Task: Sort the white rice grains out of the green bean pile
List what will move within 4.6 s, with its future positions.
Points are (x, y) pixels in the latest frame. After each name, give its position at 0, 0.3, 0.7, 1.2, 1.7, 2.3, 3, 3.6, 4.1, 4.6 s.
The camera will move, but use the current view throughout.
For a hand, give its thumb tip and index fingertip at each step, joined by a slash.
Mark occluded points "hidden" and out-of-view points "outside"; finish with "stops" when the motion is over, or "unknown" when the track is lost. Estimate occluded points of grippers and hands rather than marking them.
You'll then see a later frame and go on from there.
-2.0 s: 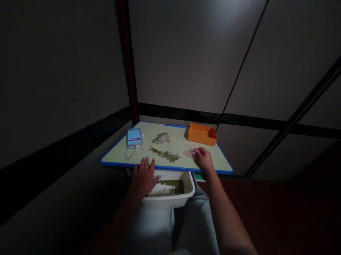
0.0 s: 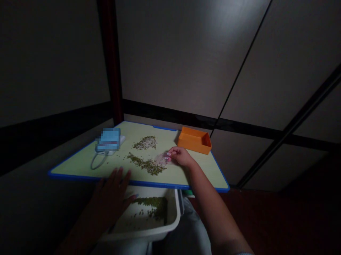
clear pink plastic protractor: (163, 159) (162, 163) (164, 165) (168, 169) (166, 158) (165, 161) (167, 167) (172, 163) (170, 167) (172, 169)
right hand: (166, 156)/(168, 157) (165, 160)/(166, 160) (167, 161)/(167, 161) (169, 165)/(169, 164) (171, 154)/(171, 156) (169, 157)/(169, 158) (168, 164)/(169, 163) (174, 159)/(176, 160) (171, 164)/(173, 163) (173, 166)/(173, 165)

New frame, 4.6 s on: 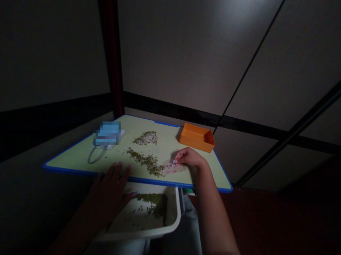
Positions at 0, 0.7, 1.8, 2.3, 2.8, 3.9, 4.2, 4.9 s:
clear pink plastic protractor: (173, 166) (173, 174) (174, 166) stops
left hand: (131, 191)/(129, 169) (131, 190)/(129, 169) (133, 191)/(129, 169) (134, 190)/(129, 169) (97, 159)/(124, 161) (103, 161)/(115, 160) unknown
right hand: (174, 164)/(175, 162) (176, 172)/(176, 170) (174, 163)/(176, 162) stops

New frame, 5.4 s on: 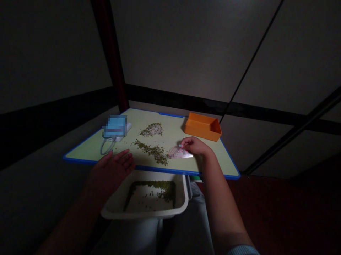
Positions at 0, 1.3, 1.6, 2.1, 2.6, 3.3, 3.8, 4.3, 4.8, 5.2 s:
clear pink plastic protractor: (180, 152) (178, 158) (178, 160) (179, 159) (179, 157) (180, 157) (178, 160) stops
right hand: (181, 149)/(181, 149) (179, 154)/(180, 153) (179, 157)/(181, 157) (179, 155)/(181, 153) (179, 153)/(181, 153) (178, 154)/(180, 153) (178, 157)/(181, 156) (178, 155)/(180, 155) (176, 156)/(179, 156) (175, 157)/(178, 156)

